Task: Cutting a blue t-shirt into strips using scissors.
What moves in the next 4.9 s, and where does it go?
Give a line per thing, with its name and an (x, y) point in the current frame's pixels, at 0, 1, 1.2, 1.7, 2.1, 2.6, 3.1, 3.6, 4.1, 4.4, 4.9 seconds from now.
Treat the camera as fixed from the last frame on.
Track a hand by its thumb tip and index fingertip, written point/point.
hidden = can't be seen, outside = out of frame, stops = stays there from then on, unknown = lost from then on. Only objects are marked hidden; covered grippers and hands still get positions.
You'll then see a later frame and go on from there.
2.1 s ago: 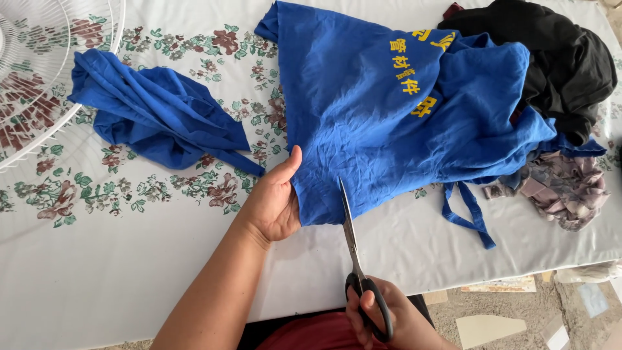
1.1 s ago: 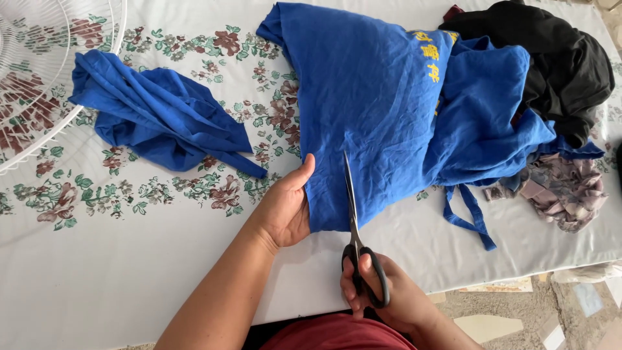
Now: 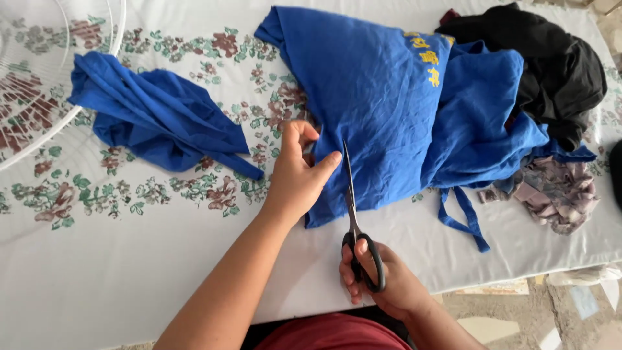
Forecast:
black-handled scissors: (353, 223) (362, 215) (361, 202) (366, 209) (374, 211) (375, 248) (368, 232) (367, 232) (367, 241) (369, 240) (370, 218)
blue t-shirt with yellow lettering: (406, 119) (409, 125) (411, 126) (415, 122) (419, 122) (411, 131) stops
left hand: (334, 161)/(317, 142) (338, 199)/(321, 126) (342, 202)/(323, 126) (348, 199)/(319, 125) (354, 145)/(350, 112) (344, 192)/(335, 143) (344, 218)/(327, 154) (345, 196)/(332, 153) (310, 175)/(327, 130) (336, 186)/(321, 135) (343, 199)/(323, 131)
right hand: (360, 237)/(345, 263) (377, 236)/(351, 258) (377, 222)/(348, 243) (373, 224)/(360, 250) (382, 236)/(368, 258) (380, 269)/(375, 295) (385, 254)/(361, 273) (375, 249)/(367, 277) (374, 261)/(369, 284) (381, 255)/(366, 278) (387, 242)/(367, 268)

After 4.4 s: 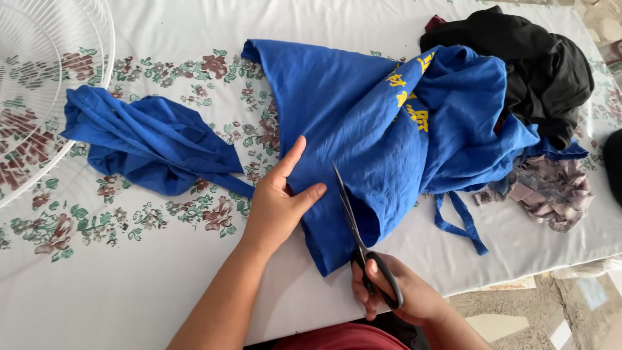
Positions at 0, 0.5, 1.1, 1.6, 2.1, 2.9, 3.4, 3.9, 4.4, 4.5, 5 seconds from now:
black-handled scissors: (359, 242) (358, 221) (352, 209) (350, 208) (355, 223) (357, 271) (413, 262) (372, 182) (376, 177) (374, 177) (385, 172)
blue t-shirt with yellow lettering: (392, 139) (389, 135) (384, 134) (386, 135) (394, 138) (387, 148) (395, 154) (394, 148) (395, 141) (394, 139) (391, 135)
left hand: (321, 191)/(303, 141) (329, 204)/(305, 137) (329, 206)/(300, 135) (327, 204)/(293, 132) (302, 141)/(316, 111) (328, 254)/(302, 190) (306, 242)/(290, 176) (338, 169)/(335, 165) (327, 93)/(340, 92) (278, 66)/(293, 70) (279, 82)/(283, 88)
right hand: (370, 257)/(358, 281) (375, 244)/(358, 270) (368, 226)/(347, 252) (360, 226)/(352, 251) (364, 245)/(359, 275) (379, 300)/(358, 312) (426, 300)/(412, 309) (346, 213)/(369, 200) (344, 208)/(366, 197) (344, 207)/(365, 196) (352, 203)/(368, 194)

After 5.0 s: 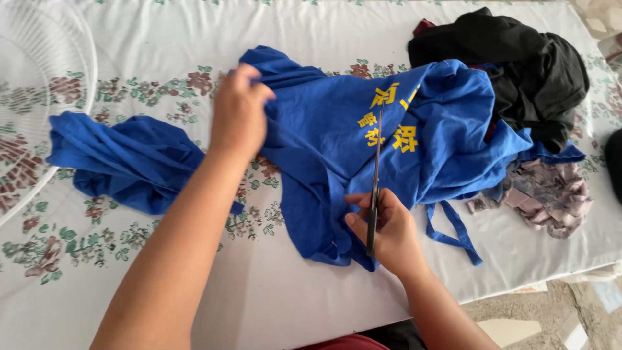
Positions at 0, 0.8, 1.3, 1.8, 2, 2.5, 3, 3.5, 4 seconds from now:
black-handled scissors: (375, 185) (366, 211) (320, 208) (252, 315) (332, 222) (398, 173) (375, 279) (361, 269) (343, 251)
blue t-shirt with yellow lettering: (379, 146) (365, 148) (367, 149) (357, 155) (360, 155) (368, 155) (367, 151) stops
left hand: (264, 101)/(269, 105) (275, 170)/(276, 161) (272, 174)/(272, 169) (274, 176)/(259, 168) (282, 200)/(267, 177) (321, 267)/(295, 191) (313, 258)/(306, 233) (321, 269)/(308, 236) (320, 268)/(310, 236)
right hand: (343, 218)/(360, 208) (348, 248)/(360, 227) (321, 240)/(333, 225) (288, 330)/(282, 311) (315, 260)/(324, 243) (376, 205)/(393, 195) (395, 304)/(369, 319) (378, 274)/(364, 316) (355, 258)/(351, 296)

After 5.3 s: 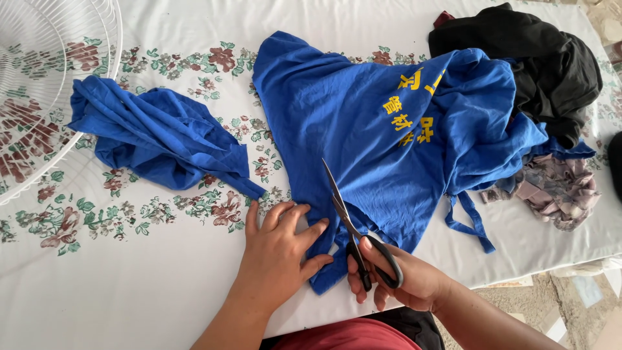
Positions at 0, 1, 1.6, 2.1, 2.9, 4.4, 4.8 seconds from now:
black-handled scissors: (351, 227) (345, 215) (347, 214) (350, 221) (344, 201) (328, 175) (325, 167)
left hand: (331, 259)/(324, 227) (322, 249)/(317, 238) (318, 249)/(321, 241) (314, 250)/(321, 242) (317, 252)/(322, 244) (322, 253)/(321, 248) (323, 254)/(322, 250)
right hand: (365, 235)/(353, 271) (366, 219)/(343, 263) (367, 222)/(350, 261) (362, 228)/(355, 265) (356, 206)/(351, 242) (339, 178)/(333, 215) (338, 173)/(334, 211)

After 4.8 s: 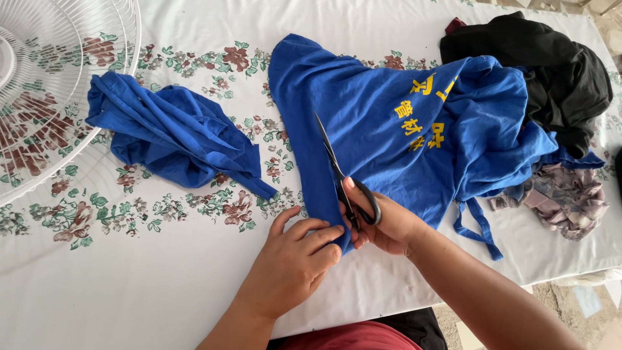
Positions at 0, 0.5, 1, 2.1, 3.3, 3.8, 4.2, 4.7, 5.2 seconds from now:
black-handled scissors: (337, 172) (337, 174) (398, 227) (405, 150) (577, 194) (398, 166) (617, 167) (448, 153) (364, 213)
blue t-shirt with yellow lettering: (402, 142) (402, 143) (405, 147) (407, 221) (394, 207) (393, 225) (403, 192) (401, 158) (405, 162)
left hand: (334, 259)/(333, 255) (335, 266)/(337, 259) (330, 279)/(337, 268) (303, 176)/(295, 149) (285, 184)/(296, 164) (311, 173)/(302, 167) (230, 120)/(243, 119) (326, 175)/(303, 177) (314, 209)/(314, 205)
right hand: (350, 179)/(344, 216) (345, 177)/(345, 214) (395, 248)/(388, 251) (381, 179)/(402, 167) (499, 227)/(512, 227) (391, 192)/(406, 182) (582, 139)/(598, 144) (387, 196)/(410, 185) (355, 232)/(367, 228)

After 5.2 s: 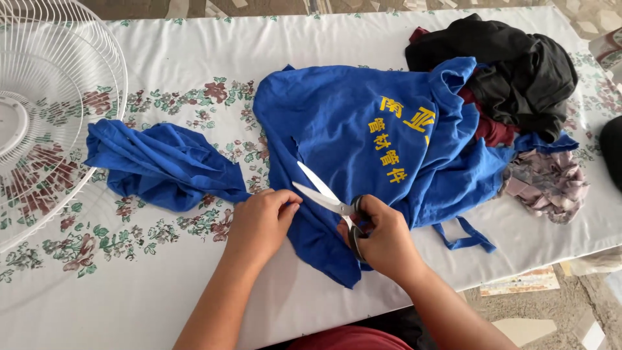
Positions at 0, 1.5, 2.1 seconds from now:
black-handled scissors: (345, 209) (350, 187) (381, 141)
blue t-shirt with yellow lettering: (374, 156) (370, 165) (369, 138)
left hand: (297, 211)/(297, 208) (239, 136)/(238, 141) (251, 140)/(253, 137)
right hand: (339, 227)/(350, 222) (344, 218)/(349, 206) (364, 166)/(383, 158)

